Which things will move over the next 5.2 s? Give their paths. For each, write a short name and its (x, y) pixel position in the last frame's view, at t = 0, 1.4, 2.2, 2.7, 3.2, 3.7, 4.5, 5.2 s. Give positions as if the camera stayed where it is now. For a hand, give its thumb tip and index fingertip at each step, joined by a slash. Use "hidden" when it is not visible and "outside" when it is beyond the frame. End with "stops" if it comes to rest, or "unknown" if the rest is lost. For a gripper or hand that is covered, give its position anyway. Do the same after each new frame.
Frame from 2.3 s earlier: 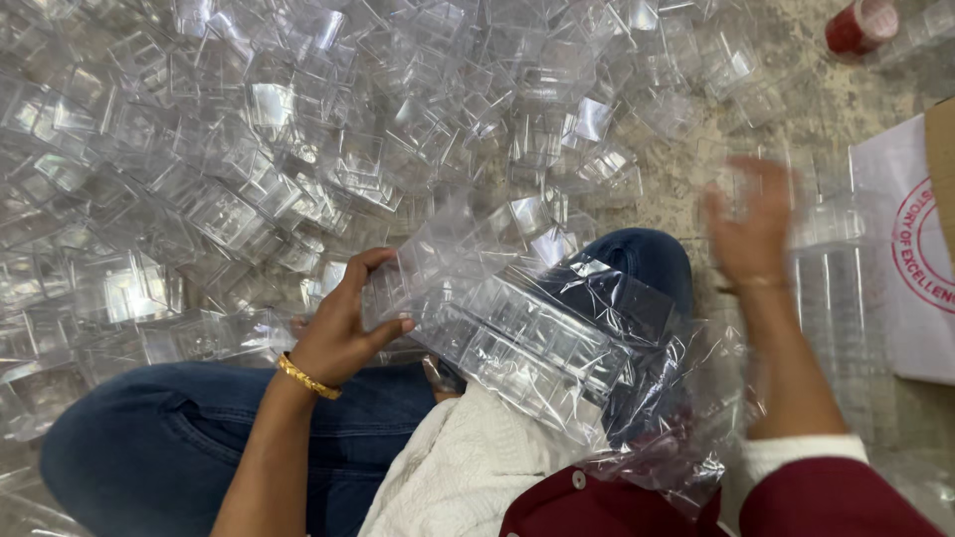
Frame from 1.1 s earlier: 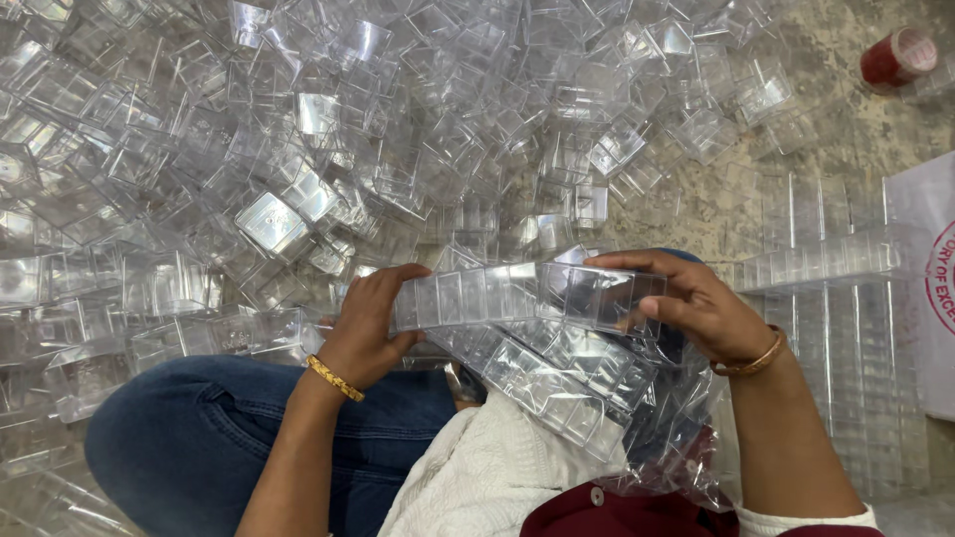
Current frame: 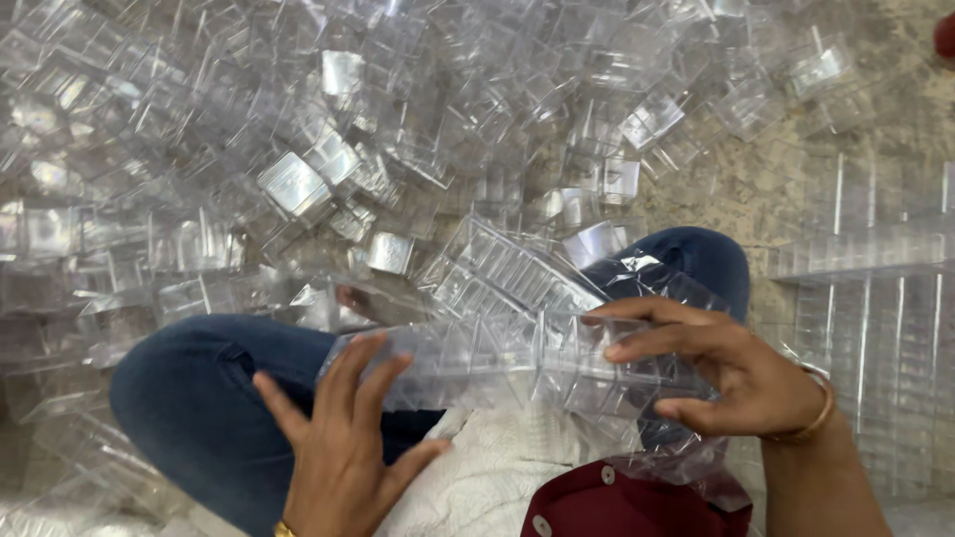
long stack of clear plastic boxes: (500, 365) (504, 359) (518, 293) (537, 290) (558, 322) (600, 345) outside (854, 419)
left hand: (446, 434)/(400, 348) (520, 414)/(514, 275) (383, 314)/(379, 268) (388, 300)/(392, 287) (388, 310)/(430, 332) (473, 367)/(478, 324) (763, 396)/(753, 271) (688, 331)/(694, 323)
right hand: (658, 413)/(617, 361) (620, 400)/(591, 273) (673, 318)/(671, 228) (691, 277)/(668, 255) (695, 321)/(659, 258) (717, 285)/(685, 261) (749, 358)/(819, 276) (814, 430)/(887, 371)

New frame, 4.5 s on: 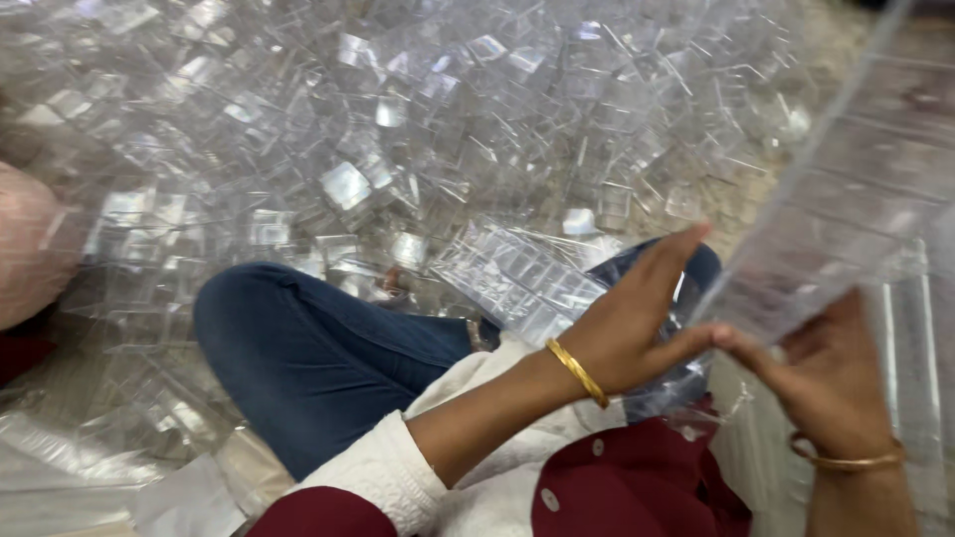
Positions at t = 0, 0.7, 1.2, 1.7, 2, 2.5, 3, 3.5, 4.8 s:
long stack of clear plastic boxes: (843, 186) (793, 361) (802, 409) (776, 371) (707, 302) (633, 271) (583, 245) (583, 251) hidden
clear bag of stacked boxes: (545, 298) (547, 302) (551, 305) (573, 304) (614, 314) (614, 311) (572, 301) (583, 303) hidden
left hand: (722, 353)/(709, 250) (675, 333)/(680, 326) (711, 327)/(715, 321) (779, 407)/(803, 350) (827, 422)/(860, 365) (850, 494)/(907, 440) outside outside (435, 294)/(445, 266)
right hand: (721, 341)/(774, 265) (810, 445)/(872, 380) (825, 490)/(878, 431) (777, 442)/(834, 393) (803, 375)/(856, 356) (720, 384)/(751, 361) (874, 359)/(822, 329) (715, 340)/(742, 306) unknown

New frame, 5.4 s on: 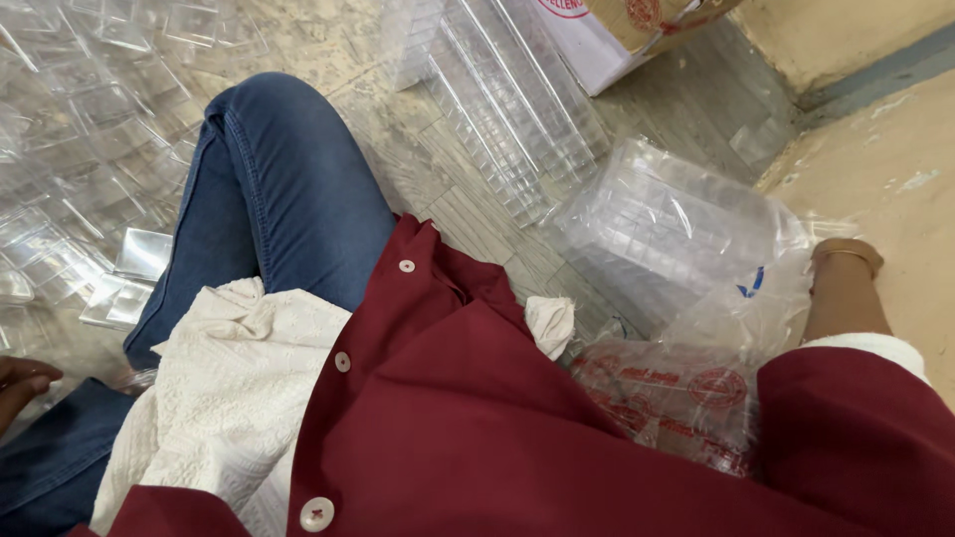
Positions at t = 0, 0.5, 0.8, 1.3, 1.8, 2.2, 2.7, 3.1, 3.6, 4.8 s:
clear bag of stacked boxes: (679, 239) (647, 237) (646, 234) hidden hidden hidden hidden hidden hidden hidden
empty clear plastic bag: hidden hidden hidden hidden (164, 315) (180, 323) (192, 320) (202, 319) (197, 324) (143, 321)
left hand: (88, 329)/(105, 331) (89, 338)/(95, 335) (96, 350)/(90, 348) (92, 308)/(82, 309) (52, 286)/outside (82, 288)/(51, 278) (142, 278)/(87, 273) (157, 293)/(120, 271) (159, 285)/(120, 278) (112, 315)/(89, 299)
right hand: (785, 241)/(850, 212) (679, 216)/(714, 181) (687, 213)/(724, 185) (316, 207)/(281, 167) (157, 274)/(175, 269) (169, 287)/(173, 290) (166, 279)/(166, 291) (171, 267)/(185, 284) (165, 291)/(167, 289) (150, 263)/(162, 251)

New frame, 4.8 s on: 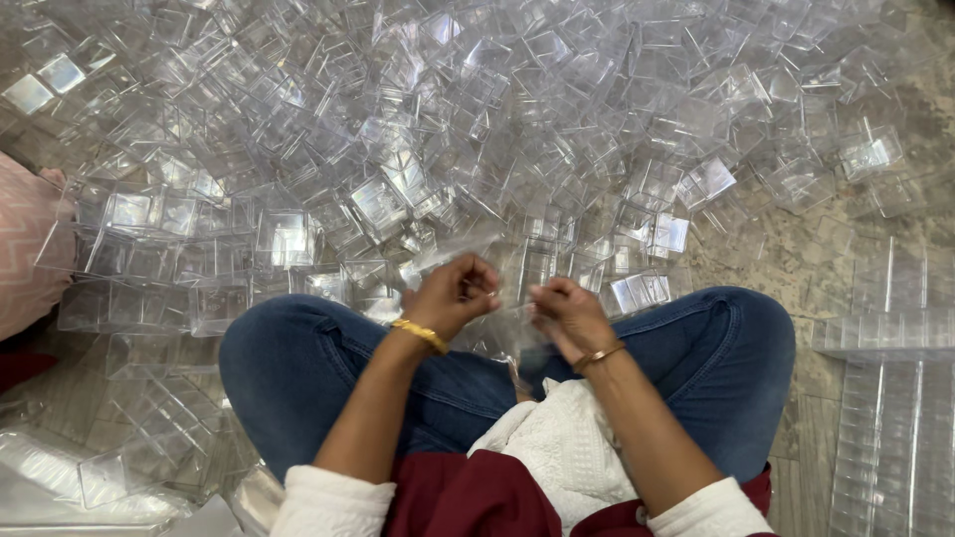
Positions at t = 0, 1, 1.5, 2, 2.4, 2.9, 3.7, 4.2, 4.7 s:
empty clear plastic bag: (500, 321) (486, 366) (491, 369) (532, 358) (523, 349) (517, 349) (522, 356) (520, 357) (504, 368)
left hand: (503, 310)/(501, 290) (201, 334)/(185, 349) (391, 215)/(331, 184) (610, 252)/(610, 208) (196, 395)/(94, 394) (337, 243)/(327, 234) (300, 390)/(262, 369) (440, 200)/(387, 149) (463, 195)/(455, 157)
right hand: (533, 292)/(540, 288) (519, 325)/(515, 317) (513, 318)/(512, 308) (540, 311)/(534, 299) (543, 308)/(538, 300) (535, 307)/(533, 301) (538, 310)/(534, 298) (536, 311)/(533, 298) (552, 334)/(537, 304)

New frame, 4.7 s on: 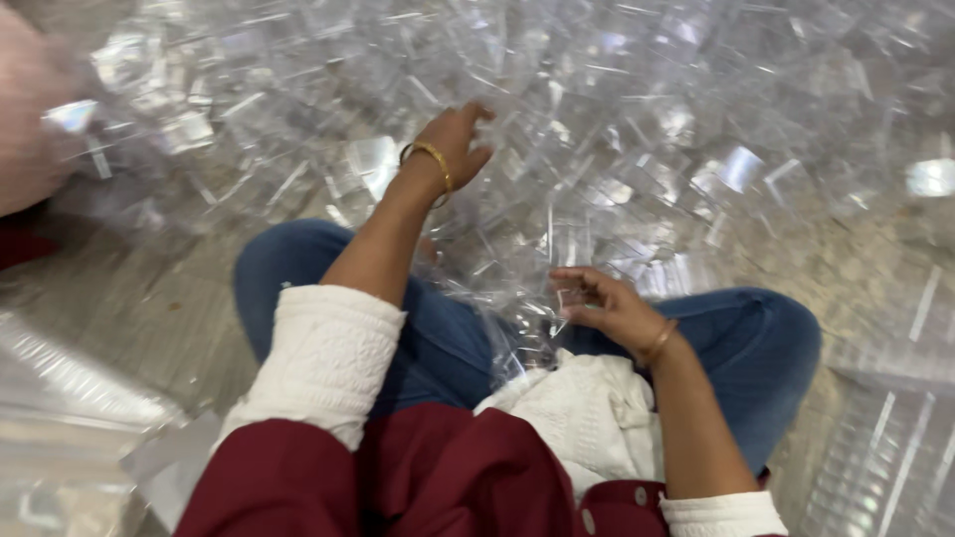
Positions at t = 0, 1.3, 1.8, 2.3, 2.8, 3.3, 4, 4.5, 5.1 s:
stack of clear plastic boxes: hidden (573, 236) (596, 288) (645, 263) (590, 263) (566, 285) (542, 213) (549, 219) (587, 288)
left hand: (502, 144)/(499, 100) (582, 237)/(574, 197) (536, 179)/(533, 149) (577, 282)/(569, 200) (583, 315)/(579, 183) (576, 270)/(581, 239) (546, 191)/(546, 178) (555, 201)/(545, 210) (586, 284)/(580, 252)
right hand: (565, 305)/(555, 273) (570, 272)/(606, 227) (595, 303)/(604, 276) (646, 283)/(675, 249) (591, 285)/(616, 252) (589, 309)/(592, 267) (579, 289)/(616, 218) (634, 283)/(656, 231) (619, 258)/(606, 247)

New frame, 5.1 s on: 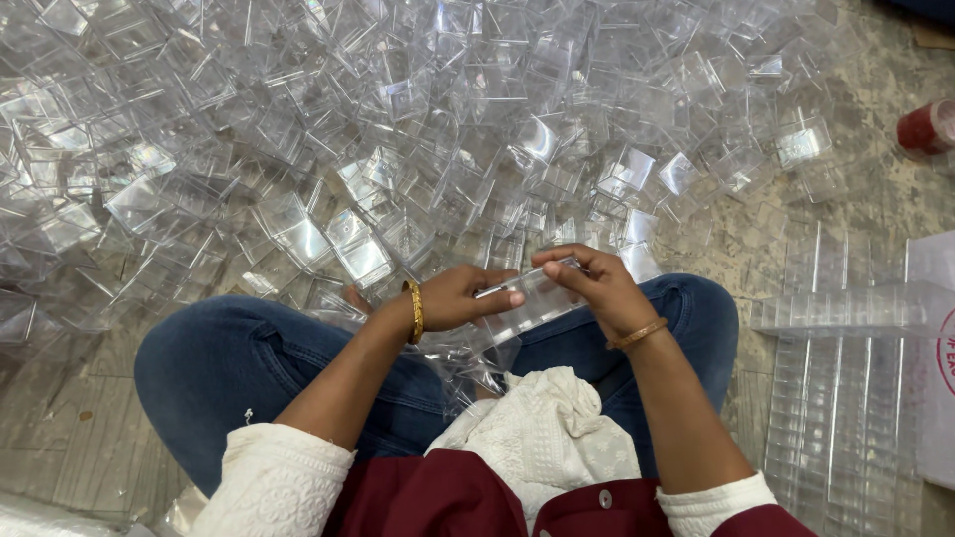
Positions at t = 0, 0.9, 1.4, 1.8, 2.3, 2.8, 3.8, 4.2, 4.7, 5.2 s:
stack of clear plastic boxes: (525, 303) (472, 215) (537, 252) (503, 208) (500, 234) (508, 280) (499, 229) (506, 240) (539, 251) (529, 245)
left hand: (521, 301)/(514, 268) (448, 213)/(457, 220) (500, 261)/(491, 247) (470, 220)/(477, 208) (484, 237)/(465, 215) (500, 282)/(477, 262) (480, 240)/(458, 220) (488, 246)/(464, 231) (500, 270)/(490, 262) (492, 259)/(479, 243)
right hand: (548, 269)/(535, 260) (547, 273)/(573, 239) (574, 249)/(593, 232) (557, 242)/(550, 223) (549, 264)/(591, 209) (579, 278)/(576, 200) (513, 292)/(482, 252) (584, 227)/(618, 216) (604, 208)/(621, 191) (594, 229)/(606, 208)

